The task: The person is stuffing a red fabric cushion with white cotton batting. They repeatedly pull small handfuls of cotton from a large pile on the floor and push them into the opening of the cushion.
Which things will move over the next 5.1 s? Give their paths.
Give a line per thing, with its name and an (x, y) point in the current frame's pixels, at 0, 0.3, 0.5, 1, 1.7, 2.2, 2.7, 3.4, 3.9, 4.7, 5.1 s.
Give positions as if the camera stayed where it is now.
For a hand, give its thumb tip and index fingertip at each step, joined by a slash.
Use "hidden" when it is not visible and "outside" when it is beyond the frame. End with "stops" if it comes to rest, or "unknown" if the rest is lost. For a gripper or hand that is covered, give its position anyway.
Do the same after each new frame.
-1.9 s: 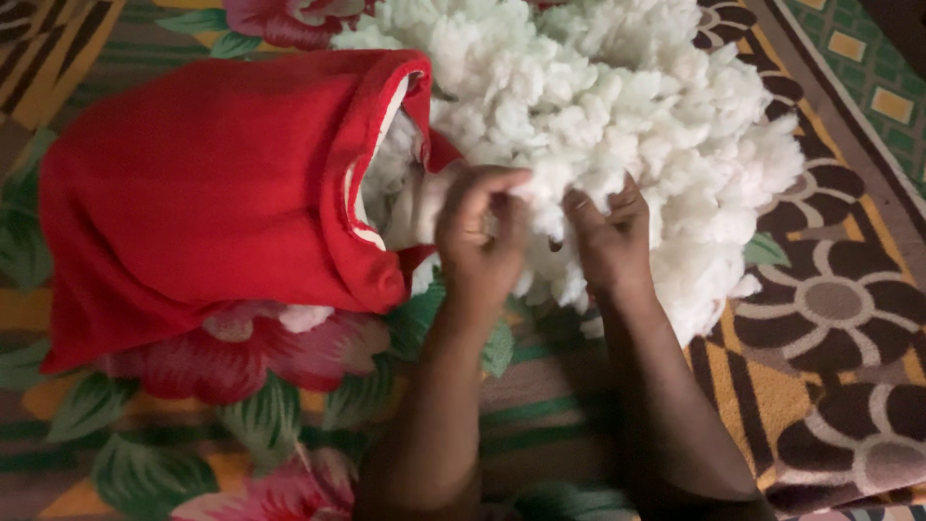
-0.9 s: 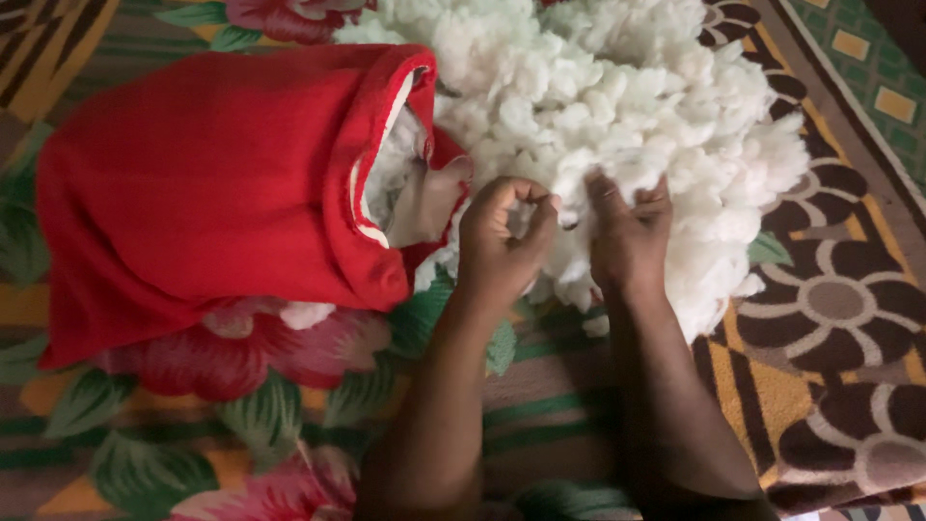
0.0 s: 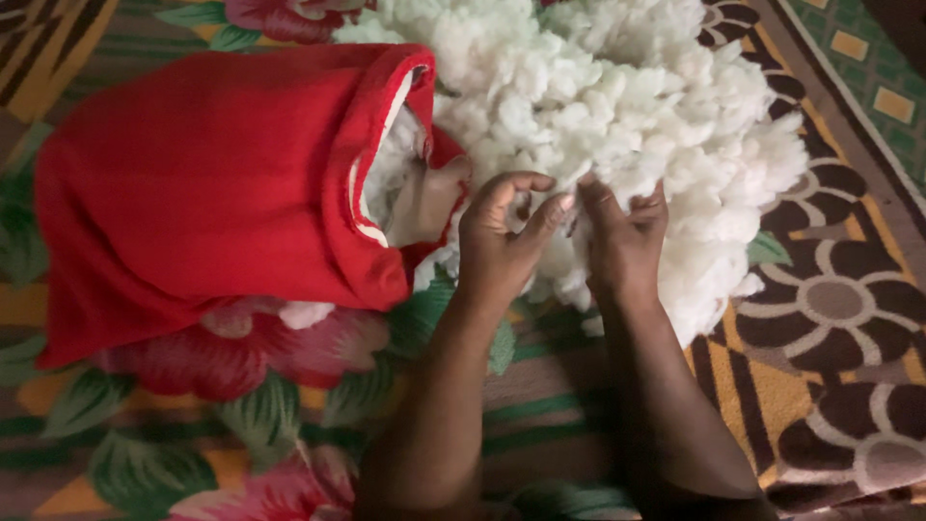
handful of white cotton: (586, 185) (588, 203) (575, 216) (572, 196) (532, 199) (568, 199) (565, 177) (551, 227) (550, 193) (507, 217) (519, 206)
left hand: (568, 201)/(550, 188) (580, 263)/(571, 255) (547, 228)/(543, 225) (580, 223)/(549, 170) (479, 189)/(458, 175) (566, 220)/(543, 217) (544, 195)/(540, 187) (523, 233)/(528, 227) (541, 199)/(533, 186) (473, 183)/(459, 173) (477, 183)/(462, 173)
right hand: (589, 181)/(605, 155) (600, 184)/(602, 178) (600, 172)/(595, 171) (651, 167)/(590, 151) (610, 171)/(614, 158) (609, 170)/(611, 164) (562, 199)/(593, 153) (605, 177)/(617, 157) (567, 195)/(565, 170) (575, 186)/(570, 175) (537, 208)/(548, 162)

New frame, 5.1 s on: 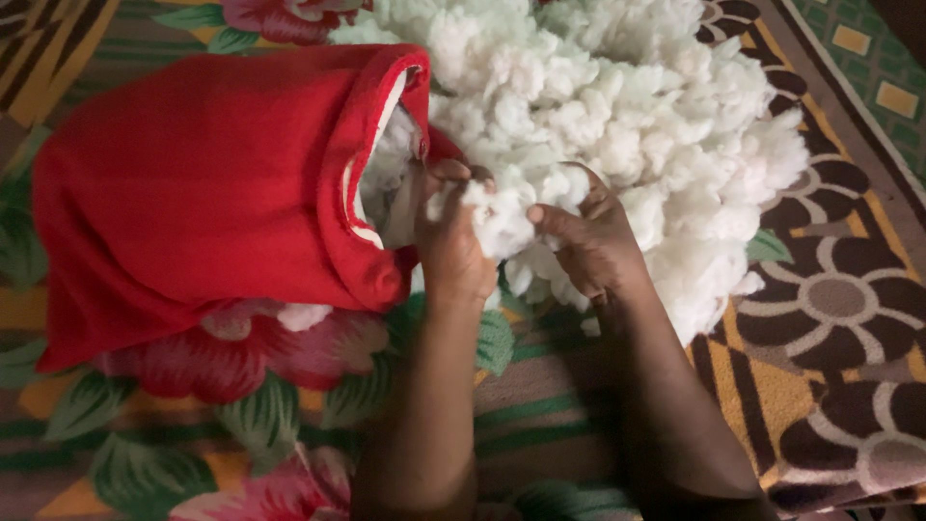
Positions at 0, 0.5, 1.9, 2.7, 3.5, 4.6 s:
handful of white cotton: (518, 207) (565, 186) (561, 196) (538, 190) (514, 197) (585, 206)
left hand: (476, 184)/(461, 174) (551, 211)/(540, 201) (553, 226)/(548, 222) (552, 203)/(530, 161) (469, 192)/(472, 180) (417, 186)/(423, 177)
right hand: (536, 209)/(547, 163) (570, 187)/(585, 146) (575, 183)/(569, 171) (612, 170)/(545, 154) (563, 180)/(561, 152) (586, 185)/(572, 174)

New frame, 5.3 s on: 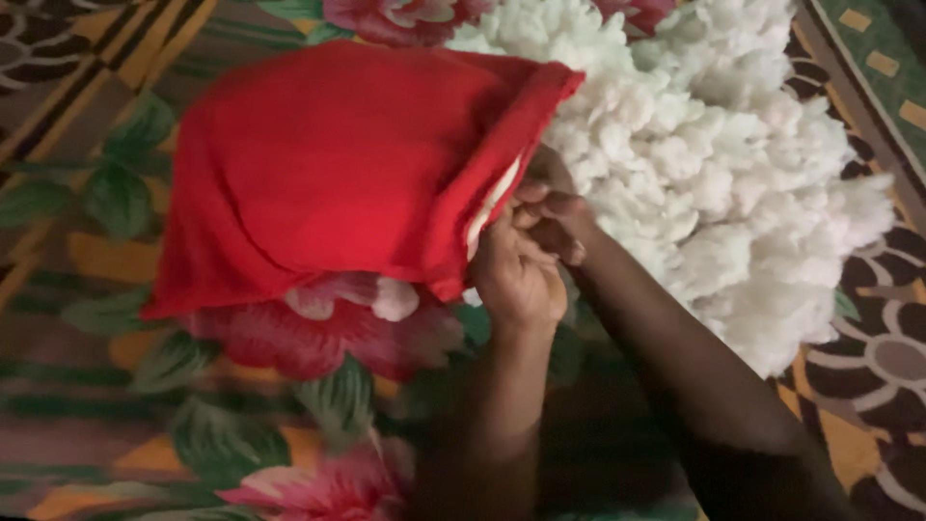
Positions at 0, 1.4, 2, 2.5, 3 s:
red fabric cushion cover: (350, 174) (344, 183) (393, 172) stops
clump of white cotton: hidden hidden (613, 251) (624, 238) (665, 212)
left hand: (490, 201)/(535, 186) (449, 207)/(483, 179) (526, 191)/(543, 184) (549, 191)/(560, 182) (695, 285)/(617, 171)
right hand: (529, 176)/(501, 136) (516, 290)/(490, 248) (605, 303)/(598, 216) (654, 233)/(665, 200) (671, 205)/(666, 182)

